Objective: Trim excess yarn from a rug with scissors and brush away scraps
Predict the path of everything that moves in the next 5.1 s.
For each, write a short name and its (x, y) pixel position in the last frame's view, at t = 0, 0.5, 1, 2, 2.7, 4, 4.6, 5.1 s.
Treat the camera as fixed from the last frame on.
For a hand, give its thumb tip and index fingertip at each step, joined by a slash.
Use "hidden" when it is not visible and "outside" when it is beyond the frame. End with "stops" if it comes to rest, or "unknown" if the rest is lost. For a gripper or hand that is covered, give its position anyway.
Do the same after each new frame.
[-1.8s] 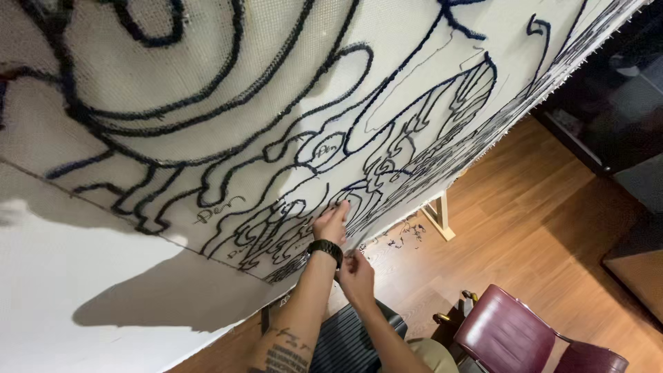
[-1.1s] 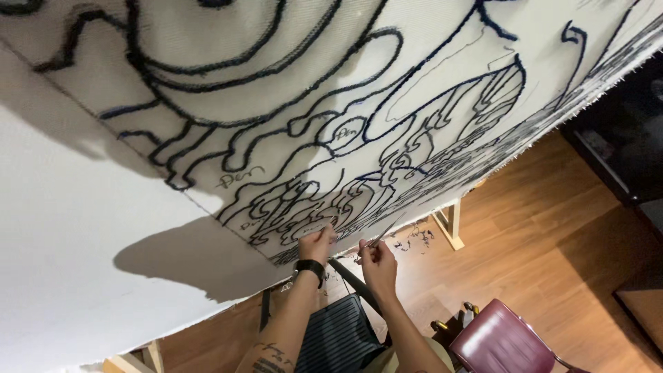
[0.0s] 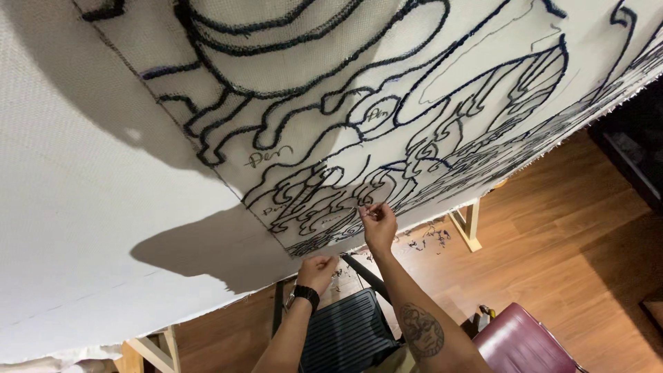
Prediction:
metal scissors: (372, 210) (361, 217) (378, 229) (405, 225) (392, 220) (389, 199) (403, 206) (394, 210)
left hand: (339, 259)/(335, 262) (327, 273)/(328, 289) (324, 248)/(321, 251) (347, 244)/(346, 242) (364, 201)/(361, 203) (369, 203)/(364, 204) (370, 213)/(367, 216) (341, 216)/(345, 229)
right hand: (359, 210)/(368, 210) (350, 214)/(358, 219) (363, 231)/(369, 230) (387, 235)/(395, 228) (393, 238)/(398, 228) (403, 202)/(400, 196) (407, 215)/(407, 207) (399, 223)/(400, 210)

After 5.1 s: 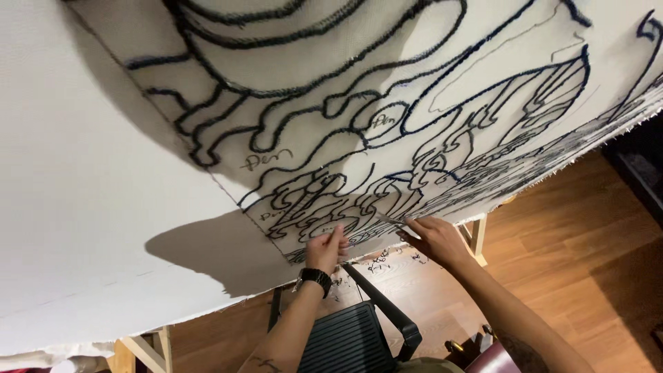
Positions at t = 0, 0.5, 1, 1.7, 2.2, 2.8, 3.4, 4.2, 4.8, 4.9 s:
metal scissors: (398, 223) (382, 203) (384, 193) (382, 185) (379, 184) (375, 182) (374, 178) (386, 193) (389, 185) (389, 186)
left hand: (342, 226)/(346, 240) (352, 187)/(341, 191) (364, 205)/(362, 205) (342, 186)/(341, 187) (353, 188)/(347, 191) (362, 182)/(356, 181) (359, 174)/(356, 176) (371, 186)/(360, 187) (359, 208)/(357, 209) (351, 208)/(351, 210)
right hand: (403, 236)/(404, 223) (387, 221)/(392, 206) (394, 216)/(400, 200) (399, 208)/(403, 193) (394, 203)/(399, 190) (390, 192)/(395, 185) (393, 185)/(398, 182) (389, 199)/(395, 191) (400, 200)/(408, 187) (400, 201)/(407, 188)

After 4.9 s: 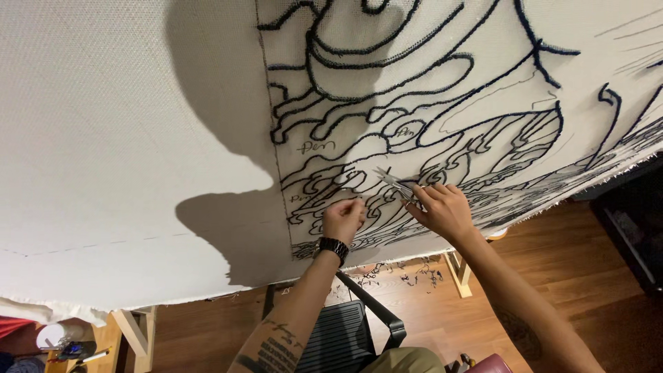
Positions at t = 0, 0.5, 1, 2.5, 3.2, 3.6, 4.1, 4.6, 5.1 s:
metal scissors: (400, 188) (390, 186) (389, 177) (412, 144) (419, 128) (425, 122) (423, 122) (424, 131) (430, 169)
left hand: (366, 202)/(365, 205) (357, 194)/(350, 194) (372, 182)/(362, 173) (371, 151)/(362, 143) (427, 157)/(402, 127) (432, 158)/(406, 125) (432, 155)/(406, 123) (428, 158)/(409, 131) (365, 170)/(354, 135)
right hand: (407, 201)/(414, 191) (401, 199)/(407, 189) (399, 189)/(406, 182) (415, 169)/(430, 159) (430, 144)/(441, 134) (436, 134)/(448, 124) (436, 128)/(446, 123) (440, 140)/(444, 134) (439, 195)/(448, 184)

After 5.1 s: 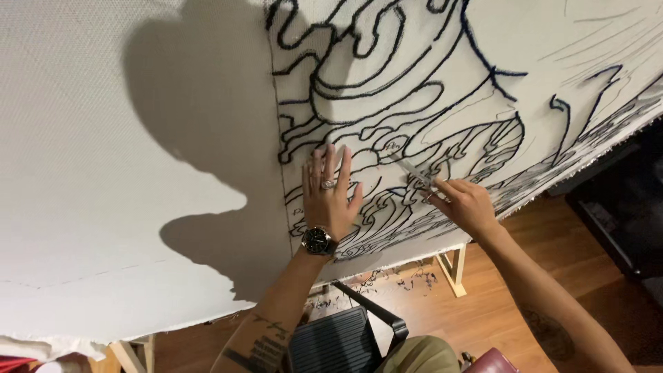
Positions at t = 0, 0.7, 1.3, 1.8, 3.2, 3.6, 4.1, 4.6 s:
metal scissors: (416, 174) (413, 231) (380, 267) (375, 307) (380, 301) (389, 309) (420, 345) outside
black step ladder: (334, 342) (334, 342) (334, 342) (334, 342) (334, 342) outside (338, 362) outside
left hand: (360, 179)/(349, 150) (332, 257)/(340, 241) (304, 263)/(320, 241) (307, 261)/(309, 234) (351, 329)/(340, 313) outside outside outside
right hand: (426, 196)/(433, 186) (412, 243)/(416, 228) (380, 288)/(382, 282) (377, 316)/(383, 316) (380, 321)/(386, 313) (383, 322)/(385, 318) (407, 346)/(400, 344) outside

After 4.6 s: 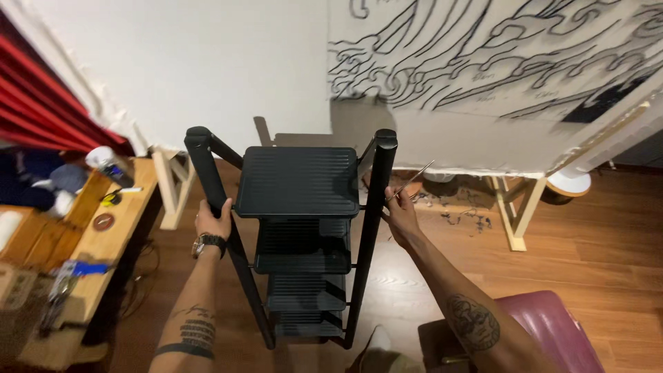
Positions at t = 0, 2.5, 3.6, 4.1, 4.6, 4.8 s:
metal scissors: (410, 180) (348, 218) (463, 75) (490, 69) (491, 77) (494, 78)
black step ladder: (298, 182) (201, 346) hidden hidden hidden hidden
right hand: (387, 187)/(387, 192) (348, 242)/(352, 243) (470, 89)/(469, 86) (495, 82)/(494, 80) (505, 93)/(505, 82) (508, 92)/(503, 90)

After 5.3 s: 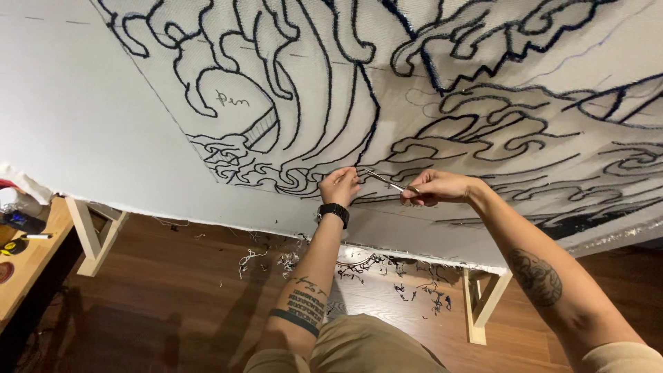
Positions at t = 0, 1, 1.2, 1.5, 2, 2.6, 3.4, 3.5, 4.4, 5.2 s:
metal scissors: (390, 183) (382, 180) (382, 180) (382, 181) (382, 182) (385, 183) (414, 199) (414, 206) (358, 199) (299, 182)
left hand: (357, 170)/(352, 169) (355, 172)/(353, 172) (355, 172)/(353, 172) (356, 173)/(354, 172) (353, 182)/(356, 186) (361, 175)/(356, 175) (365, 170)/(360, 173) (368, 176)/(364, 178) (257, 166)/(236, 163) (207, 139)/(205, 141)
right hand: (401, 196)/(420, 206) (395, 192)/(405, 201) (394, 193)/(400, 202) (394, 196)/(395, 204) (395, 196)/(415, 205) (397, 198)/(409, 207) (428, 216)/(429, 223) (429, 226)/(428, 230) (373, 224)/(371, 223) (310, 204)/(308, 199)

